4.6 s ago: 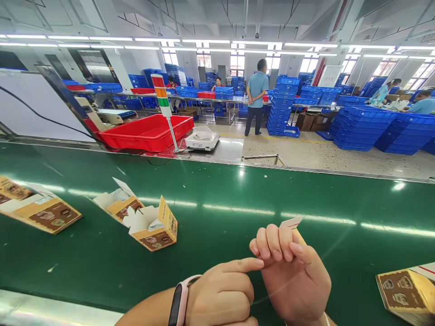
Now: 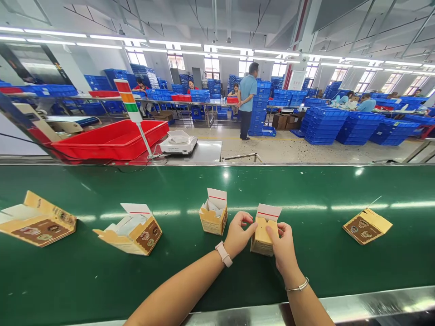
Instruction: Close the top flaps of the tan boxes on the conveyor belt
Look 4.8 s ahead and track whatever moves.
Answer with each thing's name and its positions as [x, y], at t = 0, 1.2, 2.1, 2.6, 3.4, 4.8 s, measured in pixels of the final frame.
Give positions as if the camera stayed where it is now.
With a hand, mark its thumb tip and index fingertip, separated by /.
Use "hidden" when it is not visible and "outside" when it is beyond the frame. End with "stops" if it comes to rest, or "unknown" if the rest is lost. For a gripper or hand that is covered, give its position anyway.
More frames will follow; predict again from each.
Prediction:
tan cardboard box: [264, 233] [295, 233] [327, 236] stops
tan cardboard box: [214, 215] [247, 213] [265, 228] [277, 230] [294, 227] [362, 220]
tan cardboard box: [134, 233] [134, 233] [134, 233] [134, 233] [134, 233] [270, 229]
left hand: [256, 222]/[252, 225] [246, 223]/[240, 201] [263, 220]/[262, 210] [277, 221]/[271, 213] [198, 230]/[202, 228] [273, 220]/[266, 213]
right hand: [267, 226]/[274, 227] [292, 224]/[295, 218] [265, 221]/[268, 220] [276, 225]/[275, 218] [292, 215]/[297, 211] [273, 206]/[272, 205]

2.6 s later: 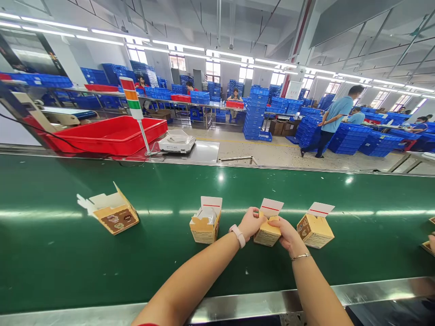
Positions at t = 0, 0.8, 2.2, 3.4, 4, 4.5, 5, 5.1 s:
tan cardboard box: [268, 226] [284, 225] [339, 215] stops
tan cardboard box: [205, 224] [205, 224] [261, 225] [300, 206] stops
tan cardboard box: [115, 214] [115, 214] [115, 214] [201, 210] [212, 213] [219, 205] stops
left hand: [268, 220]/[263, 212] [194, 223]/[197, 222] [264, 218]/[258, 212] [197, 205]/[192, 196] [216, 203]/[209, 194] [233, 212]/[233, 203] [245, 213]/[244, 205] [244, 214]/[243, 207]
right hand: [266, 223]/[266, 217] [282, 214]/[287, 211] [265, 206]/[264, 205] [204, 207]/[201, 215] [219, 203]/[226, 201] [257, 192]/[253, 210] [260, 194]/[258, 214] [260, 195]/[258, 215]

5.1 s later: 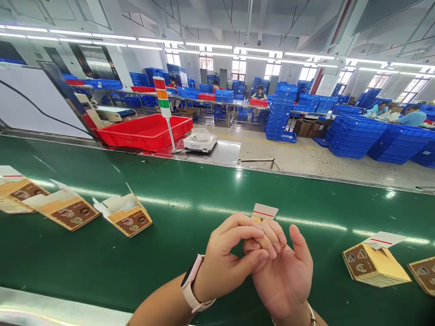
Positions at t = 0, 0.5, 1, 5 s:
left hand: [268, 249]/[268, 238] [262, 249]/[263, 238] [251, 247]/[255, 236] [230, 250]/[228, 243]
right hand: [291, 225]/[285, 247] [287, 224]/[283, 249] [296, 227]/[290, 251] [338, 279]/[324, 295]

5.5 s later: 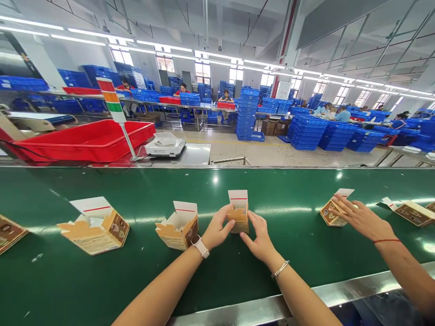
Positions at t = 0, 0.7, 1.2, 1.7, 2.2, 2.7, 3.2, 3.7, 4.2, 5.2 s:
tan cardboard box: [238, 216] [259, 215] [268, 212] [302, 212] stops
tan cardboard box: [178, 229] [178, 229] [178, 229] [224, 221] [240, 222] [250, 220] [317, 215] stops
tan cardboard box: [97, 229] [97, 229] [97, 229] [97, 229] [97, 229] [97, 229] [195, 218] [209, 218] [223, 217] [275, 211]
left hand: [233, 221]/[235, 207] [260, 210]/[251, 205] [261, 221]/[260, 219] [210, 226]/[211, 220] [235, 214]/[226, 199] [246, 216]/[239, 209] [194, 223]/[188, 208] [209, 212]/[195, 207] [222, 214]/[213, 209] [152, 277]/[140, 258]
right hand: [241, 233]/[244, 213] [260, 206]/[260, 207] [274, 202]/[275, 203] [227, 237]/[230, 215] [242, 214]/[246, 216] [259, 214]/[265, 210] [202, 230]/[201, 210] [214, 207]/[217, 209] [222, 206]/[223, 206] [260, 208]/[264, 206]

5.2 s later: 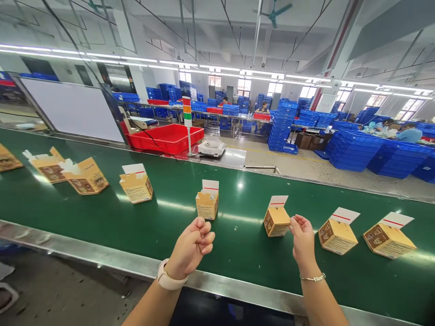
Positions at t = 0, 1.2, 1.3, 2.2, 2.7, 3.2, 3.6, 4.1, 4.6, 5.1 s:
tan cardboard box: [208, 202] [208, 202] [208, 202] [208, 202] [264, 208] [272, 217] [281, 221] [350, 214] stops
left hand: [205, 243]/[196, 228] [202, 237]/[189, 232] [205, 233]/[191, 231] [238, 217]/[236, 211] [260, 209]/[255, 210] [256, 198]/[254, 199] [239, 185]/[235, 190] [257, 211]/[250, 215] [263, 218]/[263, 230] [265, 221]/[265, 233]
right hand: [292, 216]/[295, 217] [279, 224]/[281, 220] [276, 223]/[279, 219] [263, 218]/[264, 209] [266, 209]/[267, 212] [272, 219]/[275, 213] [285, 214]/[287, 213] [335, 212]/[316, 211] [331, 210]/[312, 219] [336, 210]/[316, 218]

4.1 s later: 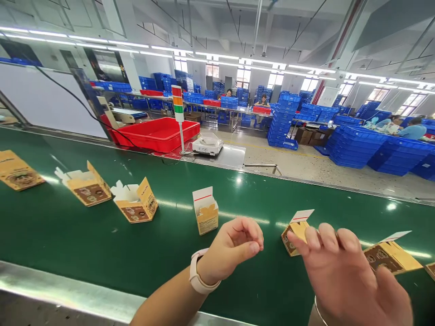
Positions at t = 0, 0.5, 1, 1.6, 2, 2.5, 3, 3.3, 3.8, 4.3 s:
tan cardboard box: [206, 214] [206, 214] [206, 214] [206, 214] [255, 222] [265, 229] [277, 232] [293, 236] stops
tan cardboard box: [137, 203] [137, 203] [137, 203] [137, 203] [137, 203] [137, 203] [137, 203] [137, 203] [229, 215] [240, 216]
left hand: [262, 245]/[251, 244] [271, 259]/[269, 270] [273, 264]/[273, 275] [266, 256]/[268, 272] [243, 233]/[248, 223] [260, 224]/[255, 219] [265, 228]/[258, 223] [208, 214]/[200, 209] [219, 212]/[219, 208] [240, 207]/[236, 204]
right hand: [380, 263]/[347, 253] [373, 259]/[339, 262] [378, 256]/[344, 260] [381, 249]/[351, 255] [268, 225]/[267, 210] [267, 219]/[271, 221] [277, 223]/[283, 219] [267, 238]/[280, 228] [224, 231]/[225, 216] [242, 204]/[243, 206]

